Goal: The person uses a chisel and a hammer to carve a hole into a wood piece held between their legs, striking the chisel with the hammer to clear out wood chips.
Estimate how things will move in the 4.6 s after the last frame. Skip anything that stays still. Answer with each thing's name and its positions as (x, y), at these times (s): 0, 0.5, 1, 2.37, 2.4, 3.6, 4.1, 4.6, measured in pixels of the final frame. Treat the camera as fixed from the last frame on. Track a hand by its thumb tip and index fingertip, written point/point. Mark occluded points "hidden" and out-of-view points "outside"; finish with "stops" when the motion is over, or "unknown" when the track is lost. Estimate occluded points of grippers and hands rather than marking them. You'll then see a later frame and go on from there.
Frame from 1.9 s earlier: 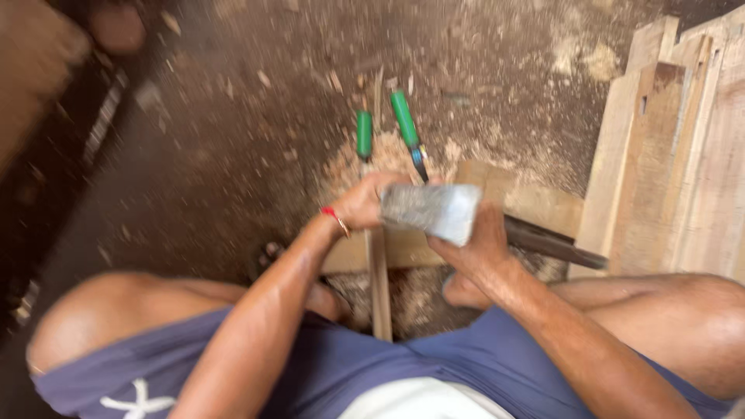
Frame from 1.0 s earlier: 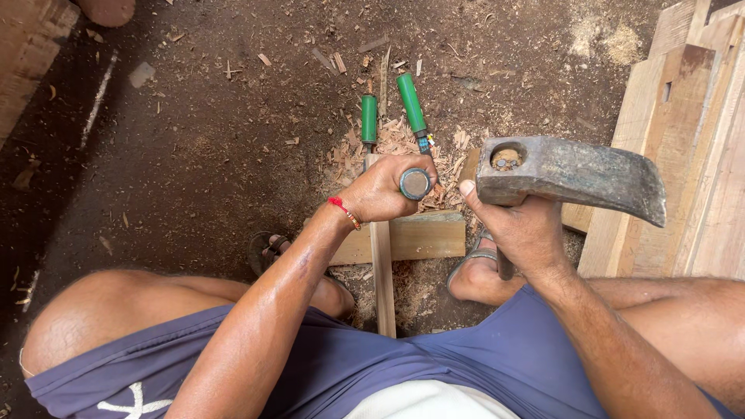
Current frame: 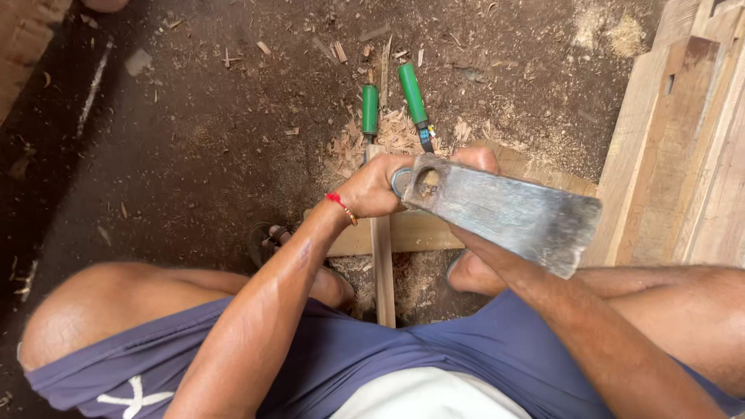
adze-style hammer with dark handle: (501, 213) (427, 196) (452, 202) (527, 246) (527, 247) (491, 217) (448, 185) (552, 252)
wide-blade chisel with green handle: (402, 183) (396, 175) (391, 168) (414, 161) (414, 161) (407, 179) (395, 184) (389, 133)
left hand: (423, 205)/(432, 179) (419, 209)/(427, 182) (411, 191)/(410, 176) (412, 190)/(427, 169) (412, 190)/(427, 169) (423, 198)/(423, 183) (403, 203)/(423, 177) (402, 168)/(409, 145)
right hand: (433, 193)/(439, 175) (431, 199)/(437, 181) (431, 203)/(437, 194) (431, 246)/(448, 246) (431, 245)/(448, 245) (438, 200)/(451, 185) (441, 195)/(444, 180) (455, 234)/(478, 232)

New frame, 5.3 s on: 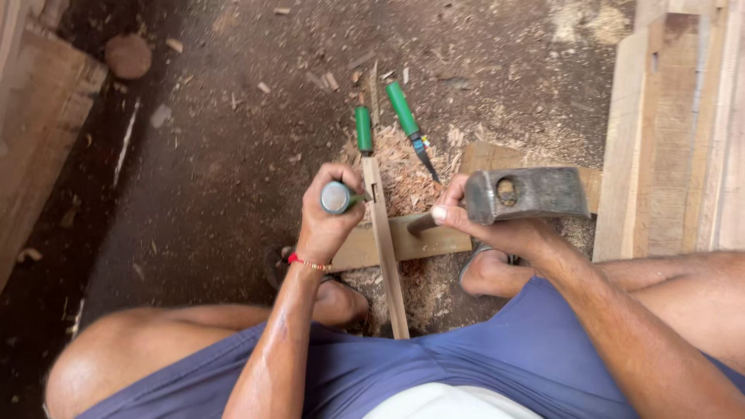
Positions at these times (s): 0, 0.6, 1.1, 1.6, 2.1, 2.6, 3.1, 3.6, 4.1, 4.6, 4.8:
adze-style hammer with dark handle: (526, 194) (525, 187) (527, 188) (528, 188) (529, 193) (431, 250) (389, 210) (391, 201) (415, 214) (387, 199) (399, 209)
wide-blade chisel with green handle: (338, 198) (354, 204) (352, 208) (357, 212) (359, 210) (356, 208) (354, 208) hidden hidden hidden hidden
left hand: (364, 209)/(354, 186) (369, 222)/(368, 206) (370, 225)/(368, 210) (373, 227)/(372, 211) (375, 225)/(375, 209) (393, 218)/(387, 203) (397, 212)/(391, 190) (399, 211)/(391, 183) (403, 212)/(398, 186) (401, 212)/(393, 191) (392, 208)/(391, 182)
right hand: (437, 215)/(449, 218) (437, 211)/(449, 213) (438, 213)/(450, 215) (439, 213)/(451, 215) (438, 215)/(450, 217) (420, 223)/(421, 198) (397, 213)/(417, 198) (411, 211)/(418, 189) (420, 216)/(412, 196) (412, 211)/(413, 206) (430, 246)/(426, 225)

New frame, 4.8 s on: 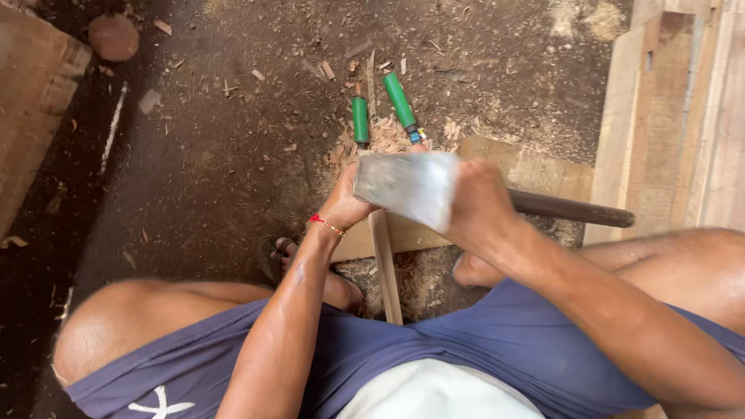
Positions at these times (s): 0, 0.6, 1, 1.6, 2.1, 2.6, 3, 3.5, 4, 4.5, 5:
adze-style hammer with dark handle: (405, 186) (410, 167) (516, 228) (515, 197) (516, 186) (517, 187) (522, 167) (439, 158) (406, 166) (416, 168) (476, 177)
wide-blade chisel with green handle: hidden (364, 180) (373, 178) (347, 154) (353, 159) (354, 162) (366, 171) (367, 177) (369, 185) (369, 180) (374, 172)
left hand: (395, 189)/(395, 164) (396, 195)/(395, 166) (388, 188)/(388, 178) (372, 175)/(362, 152) (375, 183)/(369, 160) (377, 185)/(371, 162) (389, 188)/(382, 168) (396, 190)/(392, 149) (408, 192)/(400, 159) (404, 193)/(401, 154) (389, 182)/(385, 165)
right hand: (433, 223)/(431, 202) (418, 189)/(420, 186) (422, 222)/(443, 219) (425, 209)/(447, 205) (426, 205)/(448, 202) (425, 205)/(449, 201) (424, 184)/(440, 172) (428, 172)/(422, 157) (422, 186)/(416, 180) (426, 182)/(422, 175) (443, 170)/(442, 148)

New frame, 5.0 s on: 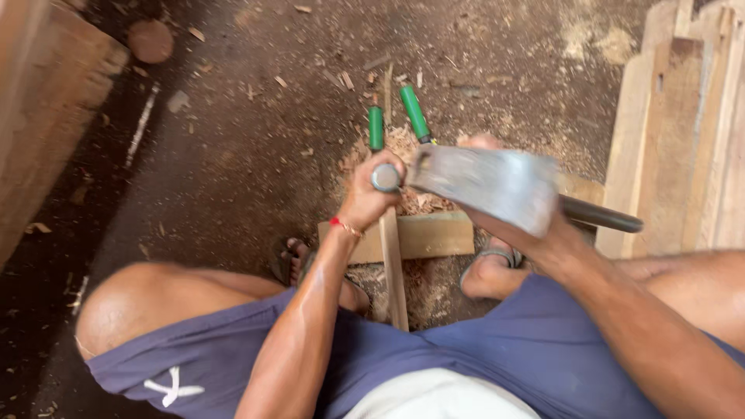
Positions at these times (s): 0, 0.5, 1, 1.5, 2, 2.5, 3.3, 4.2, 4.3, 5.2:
adze-style hammer with dark handle: (483, 184) (604, 144) (577, 154) (546, 169) (390, 187) (412, 199) (401, 198) (407, 187) (455, 223) (554, 140)
wide-blade chisel with green handle: (385, 178) (354, 187) (362, 188) (365, 187) (363, 189) hidden hidden (372, 188) (374, 186) (372, 170)
left hand: (399, 189)/(396, 172) (384, 195)/(377, 180) (384, 202)/(379, 187) (388, 202)/(382, 186) (403, 190)/(391, 176) (404, 188)/(399, 178) (410, 183)/(405, 179) (408, 197)/(399, 177) (400, 190)/(393, 179) (395, 184)/(391, 171)
right hand: (452, 176)/(452, 155) (474, 151)/(494, 133) (459, 170)/(479, 152) (445, 184)/(459, 150) (416, 188)/(422, 181) (411, 198)/(413, 177) (408, 195)/(415, 190) (424, 195)/(426, 188) (426, 215)/(432, 186) (455, 170)/(468, 160)

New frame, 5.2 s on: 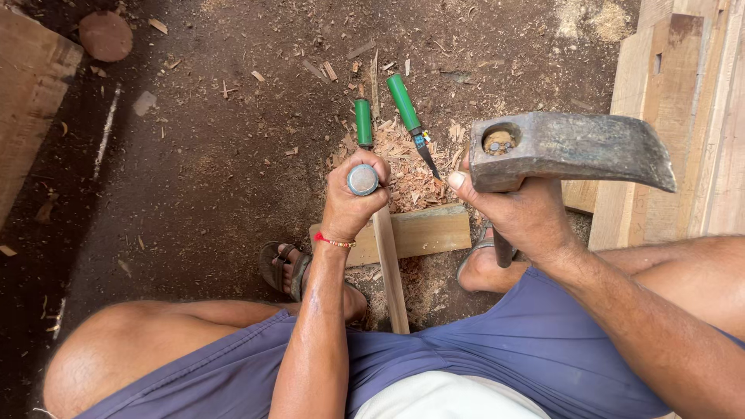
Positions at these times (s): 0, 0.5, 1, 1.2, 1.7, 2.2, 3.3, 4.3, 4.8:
adze-style hammer with dark handle: (565, 149) (530, 155) (422, 194) (398, 188) (450, 217) (401, 188) (592, 145) (477, 164) (508, 169)
wide-blade chisel with green handle: (362, 180) (369, 183) (359, 185) (367, 191) (369, 195) (372, 198) (324, 193) (350, 209) (350, 209)
long wood piece with mortise hole: (385, 244) (385, 244) (385, 244) (385, 244) (385, 244) (385, 244) (385, 244) (399, 251) (416, 269)
left hand: (388, 192)/(383, 180) (396, 195)/(389, 182) (404, 187)/(395, 175) (402, 184)/(395, 176) (407, 190)/(398, 173) (405, 199)/(395, 169) (308, 153)/(282, 150) (381, 189)/(362, 176) (342, 157)/(316, 127)
right hand: (454, 183)/(468, 171) (440, 193)/(448, 170) (429, 216)/(421, 188) (415, 196)/(415, 187) (422, 202)/(421, 183) (432, 192)/(419, 176) (519, 135)/(518, 133) (516, 177)/(511, 175) (540, 178)/(529, 170)

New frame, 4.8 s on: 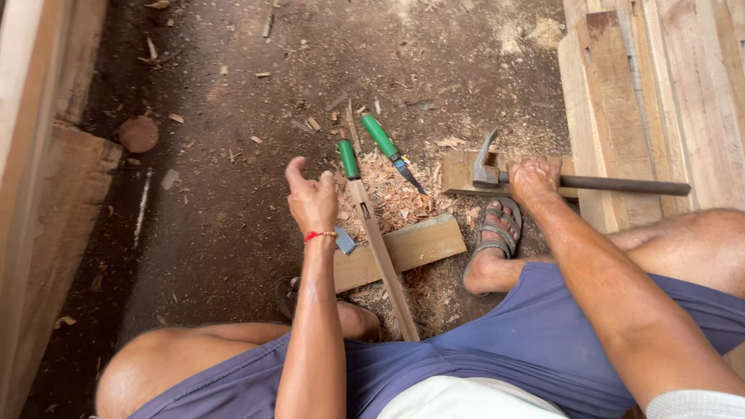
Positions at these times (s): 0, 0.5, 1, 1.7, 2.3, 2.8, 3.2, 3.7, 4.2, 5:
adze-style hammer with dark handle: (488, 171) (490, 179) (490, 179) (490, 179) (490, 179) (490, 179) (505, 192) (498, 72) (642, 114) (609, 113)
long wood piece with mortise hole: (383, 258) (383, 258) (383, 258) (394, 242) (391, 244) (408, 259) (408, 259) (408, 259) (395, 260) (392, 263)
left hand: (327, 179)/(302, 159) (222, 301)/(194, 269) (352, 345)/(350, 323) (374, 352)/(370, 335) (384, 334)/(381, 318) (368, 331)/(366, 315) (321, 317)/(315, 301) (219, 236)/(188, 208) (389, 226)/(371, 196) (377, 206)/(370, 203)
right hand: (520, 174)/(509, 169) (420, 216)/(417, 211) (415, 289)/(417, 297) (412, 310)/(423, 298) (408, 314)/(426, 290) (466, 220)/(479, 206) (527, 217)/(528, 197) (505, 112)/(510, 100) (546, 97)/(555, 97) (535, 107)/(543, 109)

